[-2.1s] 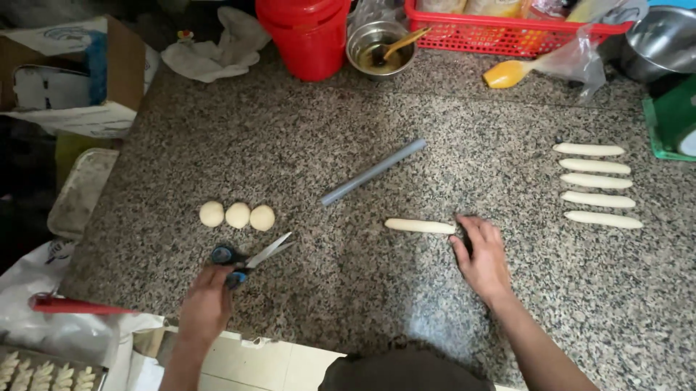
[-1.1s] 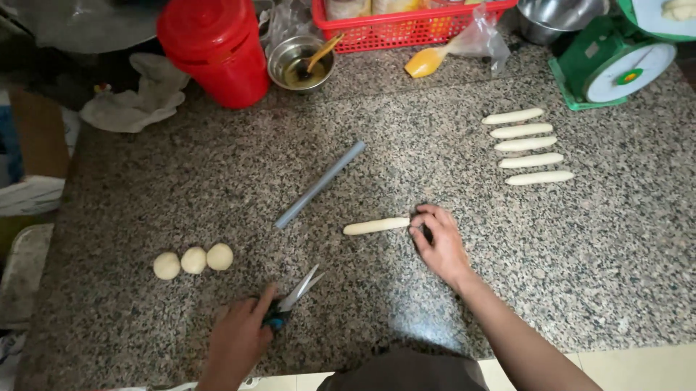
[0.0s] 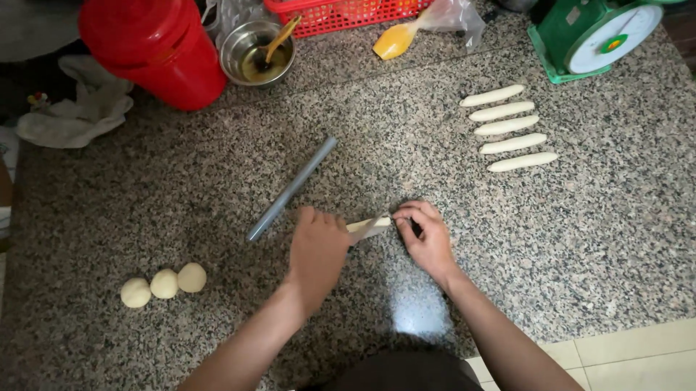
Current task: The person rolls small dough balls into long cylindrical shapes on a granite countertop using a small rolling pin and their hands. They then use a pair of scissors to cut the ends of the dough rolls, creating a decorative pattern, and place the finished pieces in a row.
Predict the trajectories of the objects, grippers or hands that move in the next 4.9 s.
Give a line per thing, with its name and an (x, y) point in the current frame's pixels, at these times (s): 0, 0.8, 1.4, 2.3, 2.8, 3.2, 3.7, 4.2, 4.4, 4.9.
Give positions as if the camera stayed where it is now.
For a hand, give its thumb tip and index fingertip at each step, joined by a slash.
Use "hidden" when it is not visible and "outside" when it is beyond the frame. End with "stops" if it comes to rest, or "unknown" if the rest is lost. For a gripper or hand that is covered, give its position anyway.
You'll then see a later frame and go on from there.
blue-and-black-handled scissors: (352, 238) (362, 235) (334, 250) (335, 256) (346, 243) (353, 237) (356, 236) (357, 237) (359, 235) (350, 247)
left hand: (339, 243)/(337, 227) (342, 244)/(334, 256) (313, 255)/(310, 261) (313, 258)/(316, 242) (334, 237)/(326, 224) (339, 234)/(328, 226) (338, 233)/(328, 240) (337, 236)/(330, 250) (340, 240)/(333, 254) (328, 256)/(327, 272)

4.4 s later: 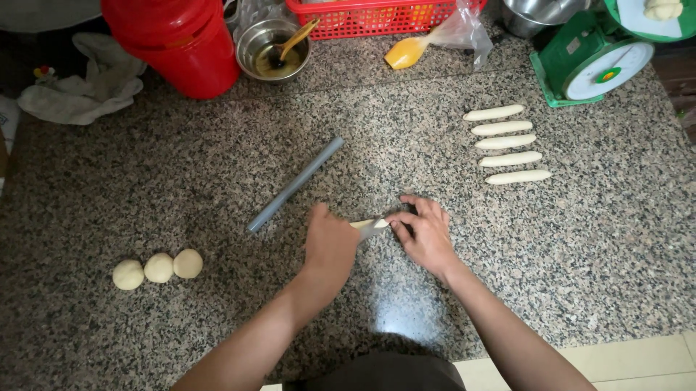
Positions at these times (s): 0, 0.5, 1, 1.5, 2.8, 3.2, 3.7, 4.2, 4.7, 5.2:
blue-and-black-handled scissors: (360, 236) (350, 246) (339, 253) (333, 269) (358, 239) (359, 241) (364, 241) (342, 251) (347, 242) (352, 240)
left hand: (340, 240)/(332, 253) (327, 255)/(325, 270) (311, 268)/(310, 281) (309, 273)/(311, 293) (338, 243)/(331, 258) (334, 250)/(331, 267) (336, 249)/(335, 266) (320, 253)/(316, 249) (329, 239)/(321, 228) (329, 241)/(322, 251)
right hand: (392, 225)/(386, 223) (388, 218)/(387, 215) (398, 211)/(392, 204) (390, 239)/(389, 212) (385, 230)/(381, 224) (388, 229)/(394, 231) (396, 231)/(406, 236) (402, 229)/(410, 231) (391, 224)/(385, 224) (384, 228)/(381, 225)

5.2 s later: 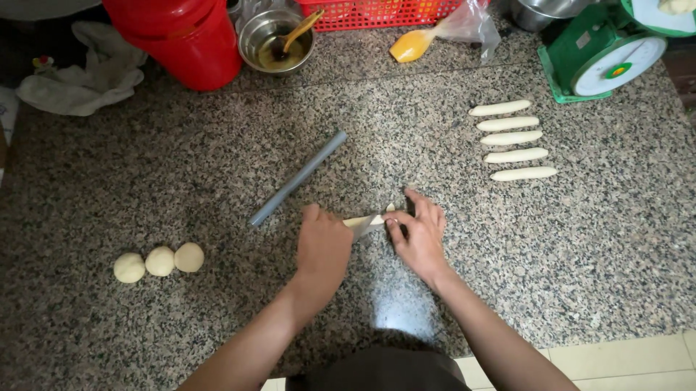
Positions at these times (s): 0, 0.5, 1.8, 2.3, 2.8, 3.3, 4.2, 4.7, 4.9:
blue-and-black-handled scissors: (355, 235) (350, 241) (337, 253) (349, 237) (354, 232) (358, 237) (337, 239) (347, 235) (348, 234)
left hand: (331, 235)/(324, 245) (324, 251)/(321, 268) (313, 254)/(316, 239) (333, 233)/(326, 220) (333, 239)/(327, 257) (330, 246)/(328, 265) (315, 247)/(312, 229) (329, 234)/(327, 219) (325, 234)/(319, 228)
right hand: (387, 223)/(383, 220) (382, 218)/(385, 214) (384, 227)/(379, 206) (390, 225)/(382, 218) (385, 225)/(378, 220) (388, 229)/(394, 233) (401, 222)/(410, 221) (384, 223)/(378, 219) (381, 224)/(375, 220)

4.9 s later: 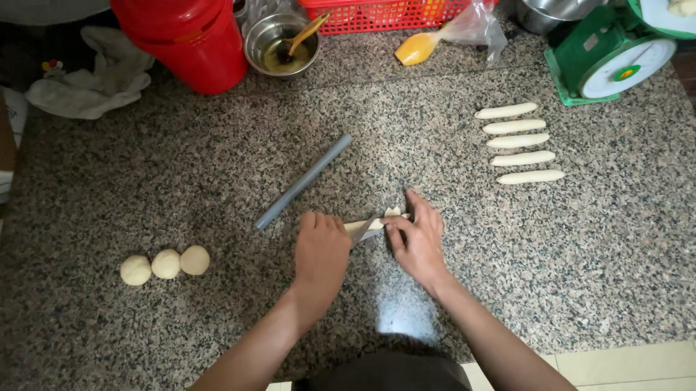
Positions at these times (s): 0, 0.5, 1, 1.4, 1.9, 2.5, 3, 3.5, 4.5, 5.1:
blue-and-black-handled scissors: (353, 238) (360, 242) (342, 256) (340, 262) (342, 250) (354, 239) (357, 241) (359, 242) (348, 241) (358, 244)
left hand: (330, 238)/(324, 232) (337, 253)/(335, 270) (314, 268)/(314, 287) (312, 274)/(316, 265) (324, 252)/(322, 231) (329, 241)/(325, 236) (328, 254)/(328, 275) (332, 251)/(330, 268) (327, 242)/(325, 226) (328, 257)/(327, 276)
right hand: (386, 228)/(380, 224) (378, 234)/(380, 226) (380, 214)/(384, 199) (388, 235)/(381, 218) (397, 228)/(388, 216) (386, 231)/(379, 226) (378, 234)/(384, 233) (391, 234)/(400, 238) (381, 232)/(376, 226) (371, 239)/(375, 225)

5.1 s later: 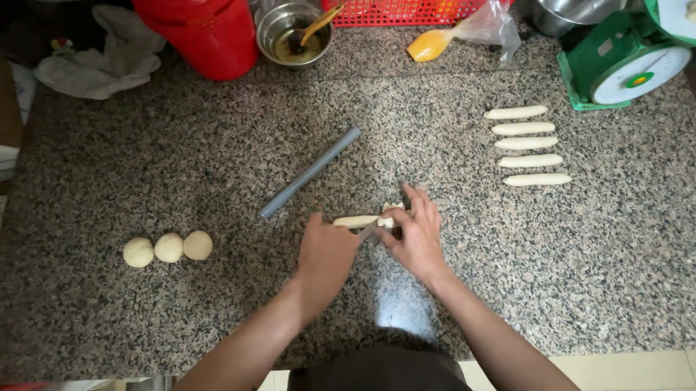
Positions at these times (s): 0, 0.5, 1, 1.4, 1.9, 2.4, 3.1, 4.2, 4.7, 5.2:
blue-and-black-handled scissors: (361, 236) (345, 244) (342, 253) (339, 241) (351, 232) (351, 232) (354, 236) (333, 239) (347, 232) (355, 235)
left hand: (331, 247)/(329, 266) (317, 255)/(316, 275) (314, 261)/(314, 280) (322, 243)/(317, 222) (326, 234)/(322, 223) (325, 236)/(320, 227) (324, 248)/(322, 268) (313, 242)/(312, 221) (324, 232)/(320, 222) (327, 250)/(323, 267)
right hand: (374, 232)/(379, 219) (379, 210)/(381, 195) (387, 228)/(378, 213) (398, 219)/(390, 207) (385, 225)/(378, 219) (384, 226)/(376, 220) (377, 228)/(384, 230) (390, 222)/(385, 218) (380, 225)/(374, 221) (372, 231)/(374, 222)

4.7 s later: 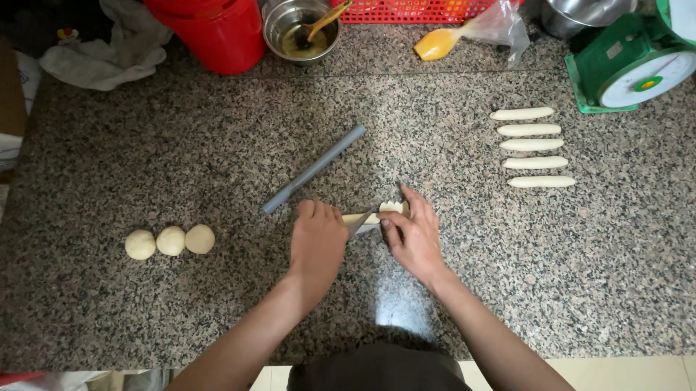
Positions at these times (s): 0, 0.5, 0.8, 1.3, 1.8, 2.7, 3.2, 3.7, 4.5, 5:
blue-and-black-handled scissors: (351, 229) (359, 233) (342, 239) (339, 246) (337, 240) (353, 230) (355, 237) (356, 238) (343, 233) (350, 231)
left hand: (328, 228)/(324, 219) (331, 247)/(327, 264) (311, 253)/(312, 272) (310, 256)/(310, 274) (314, 254)/(319, 222) (325, 240)/(320, 255) (322, 252)/(320, 270) (321, 250)/(319, 268) (324, 232)/(318, 221) (321, 244)/(319, 260)
right hand: (384, 223)/(378, 219) (375, 229)/(378, 220) (377, 214)/(375, 209) (383, 216)/(379, 211) (391, 222)/(384, 206) (380, 225)/(375, 219) (384, 227)/(387, 232) (386, 229)/(401, 235) (378, 224)/(373, 222) (373, 229)/(371, 221)

